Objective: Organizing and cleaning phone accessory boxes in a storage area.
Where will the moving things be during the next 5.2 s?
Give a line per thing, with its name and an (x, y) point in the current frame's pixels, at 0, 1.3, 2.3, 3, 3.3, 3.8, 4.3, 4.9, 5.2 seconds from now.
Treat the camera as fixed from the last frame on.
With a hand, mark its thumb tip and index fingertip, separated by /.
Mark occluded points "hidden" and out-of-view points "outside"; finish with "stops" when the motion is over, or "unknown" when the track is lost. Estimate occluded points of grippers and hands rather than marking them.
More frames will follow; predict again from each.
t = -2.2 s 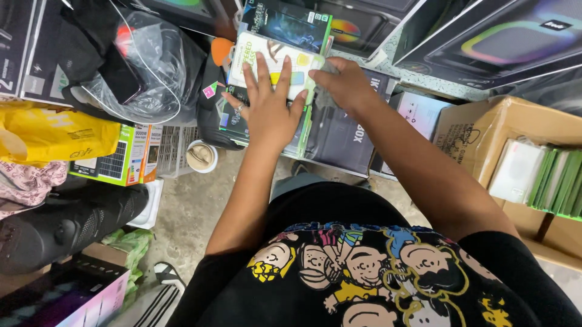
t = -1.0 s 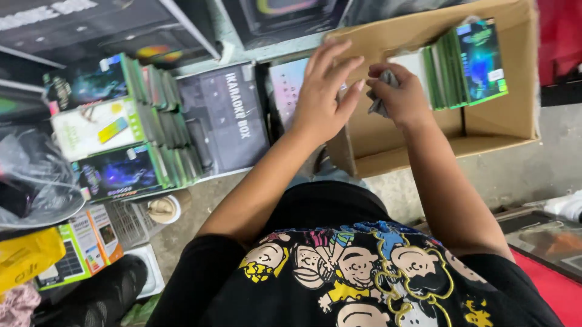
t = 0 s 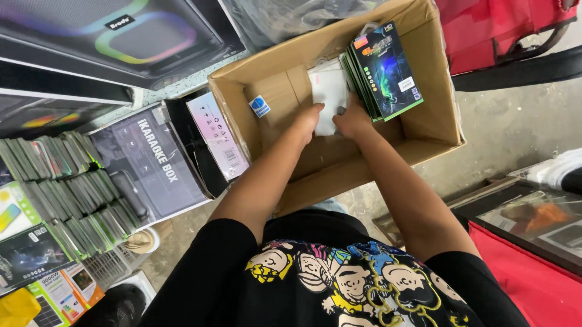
gray cleaning cloth: (340, 116) (196, 148) (205, 178) (133, 209) (72, 194) (86, 274) (72, 251) (77, 173) (83, 158)
plain translucent white screen protector pack: (328, 95) (234, 172) (147, 175) (141, 185) (154, 194) (78, 200) (5, 229) (9, 177) (18, 171)
left hand: (324, 104)/(320, 110) (196, 157)/(234, 141) (122, 176)/(143, 153) (106, 191)/(143, 172) (113, 188)/(142, 172) (37, 220)/(59, 184) outside (61, 202)/(21, 181) (68, 196)/(32, 176)
right hand: (335, 118)/(353, 91) (223, 165)/(188, 147) (193, 190)/(191, 169) (153, 216)/(116, 203) (102, 198)/(46, 192) (118, 271)/(77, 282) (69, 252)/(40, 250) (36, 167)/(37, 156) (48, 155)/(53, 139)

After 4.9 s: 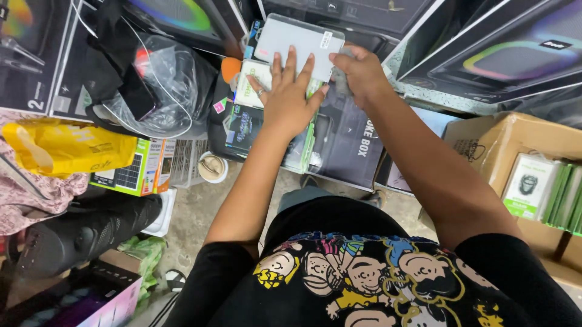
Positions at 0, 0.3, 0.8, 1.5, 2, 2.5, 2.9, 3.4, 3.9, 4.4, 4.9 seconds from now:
gray cleaning cloth: (340, 80) (342, 73) (394, 100) (489, 181) (483, 178) (480, 183) (478, 188) (511, 130) (398, 142) (392, 162) (390, 143)
white and green gorilla Full Glass pack: (527, 185) (527, 185) (527, 185) (527, 185) (496, 166) (476, 171) (483, 170) (508, 166) (408, 137) (366, 119) (367, 118)
left hand: (326, 91)/(313, 56) (328, 91)/(311, 58) (348, 86)/(329, 50) (498, 174)/(493, 159) (471, 160)/(459, 161) (455, 173)/(456, 182) (470, 179)/(475, 168) (471, 141)/(496, 154) (369, 112)/(402, 119) (344, 106)/(361, 101) (361, 116)/(349, 92)
right hand: (331, 56)/(327, 49) (332, 54)/(337, 46) (381, 96)/(381, 84) (485, 175)/(498, 165) (478, 181)/(492, 173) (470, 186)/(484, 177) (473, 183)/(475, 178) (509, 141)/(522, 114) (409, 159)/(394, 136) (397, 170)/(388, 150) (374, 149)/(384, 130)

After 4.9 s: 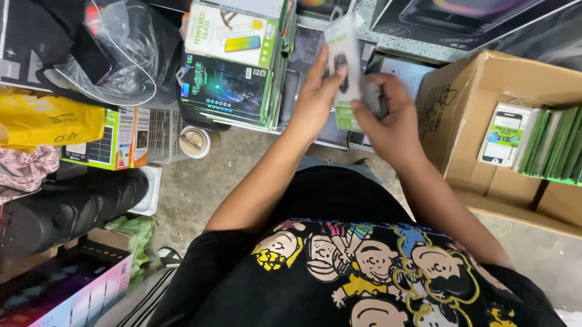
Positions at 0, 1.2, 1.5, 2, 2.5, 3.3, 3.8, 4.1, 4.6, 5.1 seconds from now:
gray cleaning cloth: (372, 98) (287, 136) (308, 86) (313, 64) (347, 84) (475, 141) (462, 137) (455, 133) (456, 141) (543, 90)
white and green gorilla Full Glass pack: (345, 71) (272, 57) (249, 48) (255, 42) (247, 24) stops
Full Glue 21D screen protector pack: (505, 135) (505, 135) (505, 135) (505, 135) (505, 135) (505, 135) (469, 116) (460, 116) (463, 119) (494, 109)
left hand: (340, 71)/(327, 46) (220, 43)/(269, 12) (228, 45)/(224, 26) (286, 74)/(272, 38) (284, 69)/(271, 34) (489, 111)/(492, 101) (460, 111)/(445, 118) (452, 112)/(450, 124) (450, 131)/(447, 134) (477, 115)/(485, 93)
right hand: (355, 106)/(365, 84) (303, 145)/(280, 136) (295, 95)/(293, 75) (301, 45)/(302, 46) (340, 71)/(339, 64) (473, 133)/(480, 124) (459, 132)/(475, 125) (452, 134)/(469, 125) (456, 133)/(459, 129) (549, 93)/(563, 72)

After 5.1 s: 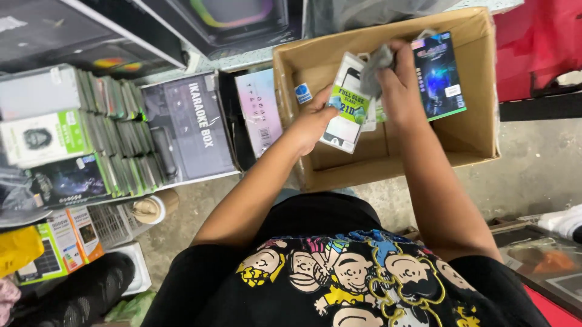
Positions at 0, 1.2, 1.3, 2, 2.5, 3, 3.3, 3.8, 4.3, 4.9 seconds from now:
gray cleaning cloth: (376, 71) (208, 165) (232, 140) (136, 176) (33, 163) (76, 256) (93, 236) (147, 174) (161, 158) (315, 143)
Full Glue 21D screen protector pack: (346, 103) (185, 117) (170, 113) (121, 141) (122, 170) (57, 188) (33, 224) (99, 182) (110, 173) (70, 177)
white tempered glass pack with blue phone picture: hidden (338, 137) (338, 137) (338, 137) (338, 137) (338, 137) (338, 137) (338, 137) (338, 137) (350, 116)
left hand: (337, 111)/(340, 86) (178, 114)/(193, 102) (162, 116)/(174, 99) (97, 138)/(149, 106) (83, 159)/(116, 137) (16, 204)/(38, 160) (13, 232)/(45, 188) (94, 202)/(96, 199) (101, 191)/(104, 199) (215, 155)/(213, 151)
right hand: (380, 73)/(384, 48) (227, 170)/(201, 163) (229, 149)/(210, 134) (150, 188)/(121, 164) (71, 164)/(23, 163) (97, 245)/(67, 258) (97, 251)/(70, 236) (130, 171)/(136, 170) (142, 168)/(158, 160) (299, 128)/(296, 124)

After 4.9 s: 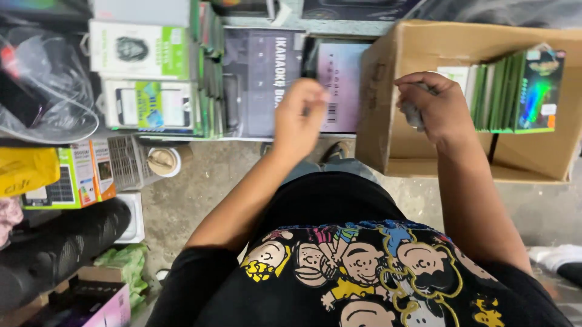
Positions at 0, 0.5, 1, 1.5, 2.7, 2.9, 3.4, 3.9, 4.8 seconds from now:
gray cleaning cloth: (414, 109) (424, 112) (424, 115) (459, 90) (267, 79) (265, 85) (260, 102) (238, 117) hidden
white tempered glass pack with blue phone picture: (426, 97) (424, 91) (416, 89) (438, 74) (294, 95) (263, 91) (197, 78) (175, 83) (180, 115)
left hand: (321, 99)/(322, 95) (414, 85)/(418, 94) (403, 80)/(410, 88) (404, 70)/(416, 76) (242, 79)/(287, 65) (222, 76)/(269, 68) (172, 79)/(180, 55) (173, 83)/(162, 59) (143, 108)/(188, 78)
right hand: (401, 91)/(397, 87) (423, 98)/(429, 92) (420, 102)/(426, 98) (449, 89)/(448, 85) (288, 96)/(261, 81) (267, 126)/(241, 116) (256, 121)/(239, 110) (226, 119)/(220, 105) (172, 132)/(134, 123)

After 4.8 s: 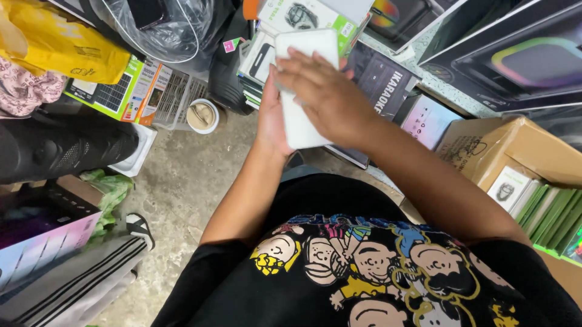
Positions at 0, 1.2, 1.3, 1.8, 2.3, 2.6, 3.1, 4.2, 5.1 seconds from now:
gray cleaning cloth: hidden (344, 80) (344, 80) (406, 122) (490, 173) (453, 187) (442, 189) (553, 218) (390, 133)
white tempered glass pack with blue phone picture: (309, 88) (288, 79) (290, 79) (264, 62) stops
white and green gorilla Full Glass pack: (506, 192) (506, 192) (506, 192) (506, 192) (506, 192) (506, 192) (471, 163) (497, 158) (416, 120)
left hand: (275, 65)/(329, 59) (283, 98)/(252, 76) (290, 101)/(254, 73) (258, 88)/(217, 65) (493, 114)/(504, 87) (507, 151)/(509, 142) (473, 150)/(457, 157) (485, 158)/(484, 141) (381, 95)/(408, 104)
right hand: (300, 100)/(276, 75) (326, 83)/(335, 76) (327, 83)/(338, 75) (385, 127)/(394, 116) (483, 166)/(489, 158) (464, 171)/(454, 174) (456, 179)/(451, 181) (555, 220)/(551, 197) (404, 164)/(386, 143)

